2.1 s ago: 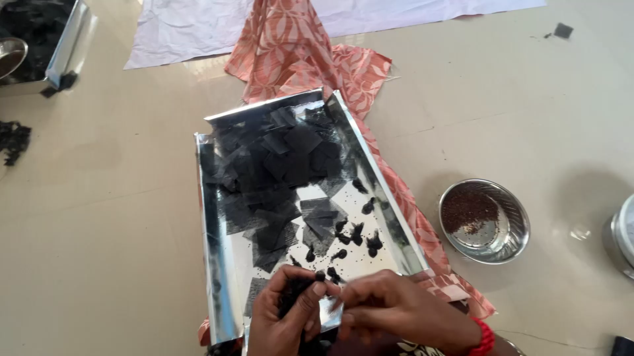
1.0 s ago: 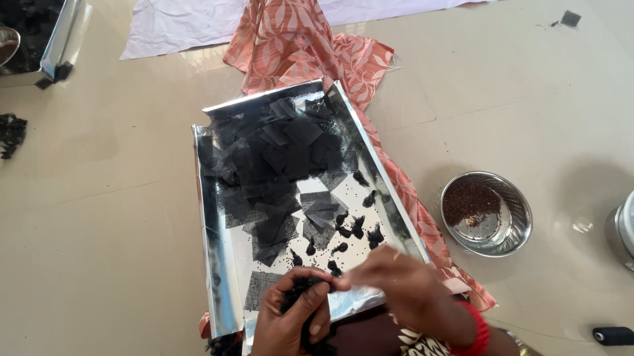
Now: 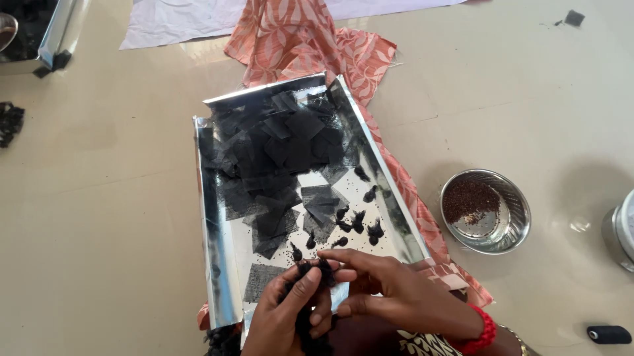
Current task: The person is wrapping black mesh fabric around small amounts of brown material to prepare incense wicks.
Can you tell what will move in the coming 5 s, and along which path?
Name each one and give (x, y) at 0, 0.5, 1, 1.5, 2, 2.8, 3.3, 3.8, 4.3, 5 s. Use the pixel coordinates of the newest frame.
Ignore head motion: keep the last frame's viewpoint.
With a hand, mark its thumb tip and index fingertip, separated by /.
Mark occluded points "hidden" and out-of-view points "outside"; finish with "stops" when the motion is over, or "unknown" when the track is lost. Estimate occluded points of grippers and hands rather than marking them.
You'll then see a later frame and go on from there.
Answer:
bunch of tied black wicks: (309, 282) (308, 279) (324, 281) (321, 272) (284, 269) (320, 255) (294, 273) (336, 271) (339, 277) (307, 286)
left hand: (312, 270)/(332, 266) (319, 273)/(329, 265) (330, 277)/(339, 267) (335, 269)/(333, 263) (299, 257)/(301, 255) (334, 248)/(331, 238) (306, 264)/(308, 264) (347, 263)/(345, 265) (351, 270)/(352, 268) (323, 284)/(322, 277)
right hand: (347, 305)/(320, 252) (408, 288)/(397, 288) (351, 305)/(318, 263) (437, 241)/(422, 239) (493, 219)/(484, 215) (374, 268)/(368, 272) (500, 248)/(491, 251) (408, 250)/(388, 229) (373, 251)/(361, 218) (478, 261)/(470, 260)

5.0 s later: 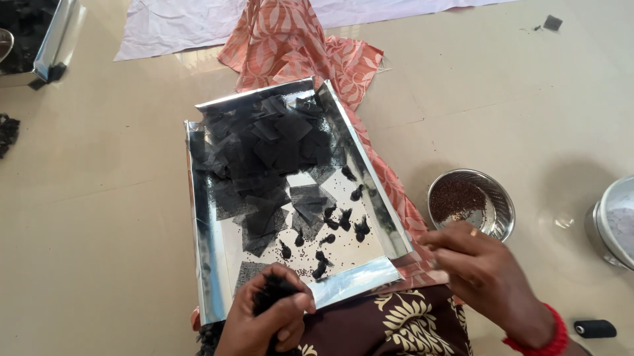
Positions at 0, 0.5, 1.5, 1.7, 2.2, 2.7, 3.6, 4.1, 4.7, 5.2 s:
bunch of tied black wicks: (274, 294) (325, 331) hidden hidden (290, 286) stops
small black mesh wick: (285, 250) (285, 250) (249, 238) (253, 238) (239, 235) (249, 230) (248, 234) (252, 229) stops
left hand: (297, 293)/(296, 285) (347, 339)/(340, 330) (356, 318)/(369, 299) (332, 309)/(330, 290) (251, 247)/(253, 237) (262, 243)/(263, 232) (264, 242)/(268, 240) (264, 243)/(269, 242) (271, 246)/(265, 238) (259, 239)/(262, 228)
right hand: (446, 262)/(438, 262) (447, 236)/(426, 221) (269, 253)/(271, 239) (279, 243)/(281, 237) (264, 248)/(263, 232) (272, 236)/(268, 234) (270, 239)/(266, 241) (271, 240)/(268, 239) (273, 232)/(275, 222) (273, 230)/(270, 227)

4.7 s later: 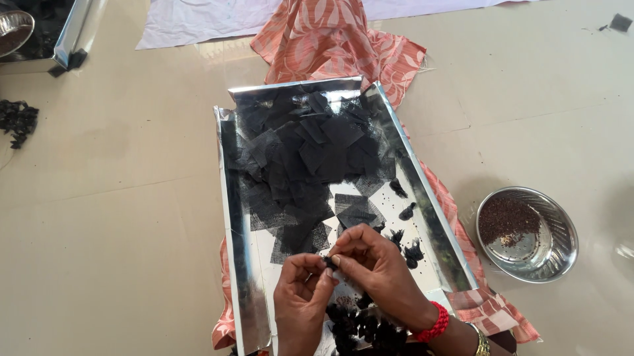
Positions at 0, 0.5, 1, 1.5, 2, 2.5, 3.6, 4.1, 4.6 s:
small black mesh wick: (330, 262) (329, 262) (333, 261) (345, 257) (347, 259) stops
left hand: (329, 272)/(322, 262) (319, 265)/(321, 252) (330, 267)/(331, 264) (343, 263)/(347, 264) (341, 265)/(346, 266) (341, 264)/(342, 263) (342, 262)/(347, 260) (342, 261)/(349, 257) (345, 261)/(344, 254)
right hand: (337, 260)/(339, 248) (337, 258)/(334, 254) (341, 255)/(335, 254) (354, 255)/(345, 255) (354, 260)/(348, 262) (353, 258)/(349, 264) (358, 255)/(354, 258) (361, 259)/(350, 254) (358, 260)/(356, 254)

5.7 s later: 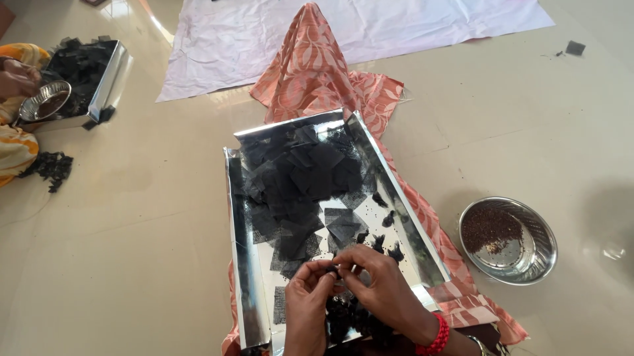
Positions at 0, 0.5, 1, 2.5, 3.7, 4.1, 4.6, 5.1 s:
small black mesh wick: (334, 270) (337, 273) (344, 267) (490, 222) (497, 221) (497, 220) (490, 223) (488, 224)
left hand: (333, 271)/(334, 264) (334, 276)/(328, 261) (341, 269)/(340, 259) (486, 228)/(481, 219) (489, 223)/(488, 220) (489, 226)/(489, 220) (483, 216)/(483, 218) (480, 221)/(484, 221)
right hand: (341, 271)/(337, 262) (350, 273)/(338, 270) (351, 274)/(346, 263) (500, 229)/(499, 219) (502, 221)/(502, 219) (500, 227)/(503, 217) (499, 228)/(497, 226) (492, 227)/(494, 214)

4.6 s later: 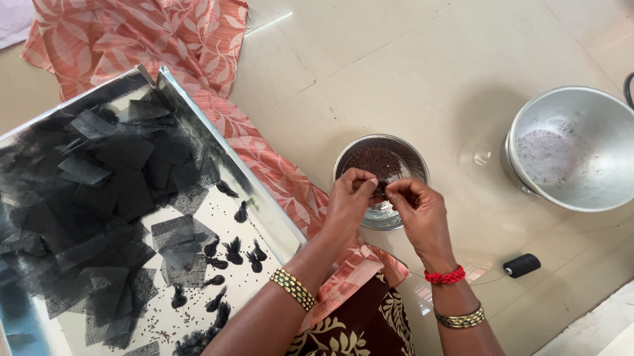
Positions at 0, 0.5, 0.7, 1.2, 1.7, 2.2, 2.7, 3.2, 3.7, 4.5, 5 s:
right hand: (389, 193)/(388, 189) (381, 195)/(382, 179) (381, 190)/(381, 180) (387, 184)/(390, 181) (386, 187)/(387, 178) (386, 186)/(389, 181) (381, 187)/(382, 178) (384, 184)/(387, 181) (386, 186)/(386, 175) (381, 189)/(383, 181) (394, 179)/(397, 177)

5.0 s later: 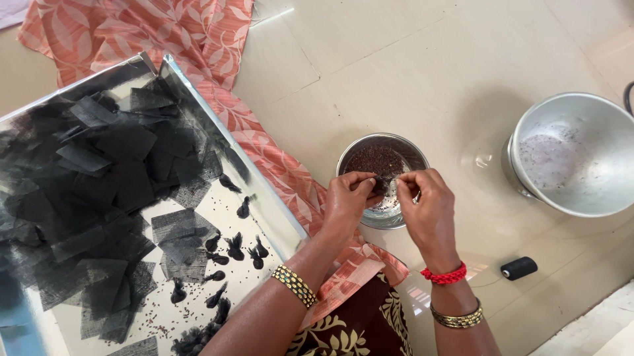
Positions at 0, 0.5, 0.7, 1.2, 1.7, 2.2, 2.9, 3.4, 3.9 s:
small black mesh wick: (381, 184) (385, 179) (388, 178) (377, 190) (309, 236) (247, 259) (236, 263) (229, 268) (251, 270)
left hand: (371, 178)/(377, 178) (375, 174)/(380, 175) (376, 168)/(384, 175) (361, 191)/(372, 185) (286, 249)/(302, 229) (225, 274)/(237, 256) (213, 279)/(224, 264) (217, 276)/(232, 257) (233, 279)/(247, 263)
right hand: (398, 181)/(401, 179) (390, 195)/(390, 184) (402, 187)/(400, 179) (393, 201)/(390, 193) (325, 246)/(320, 232) (263, 268)/(257, 255) (263, 262)/(264, 255) (246, 285)/(246, 277) (262, 274)/(247, 251)

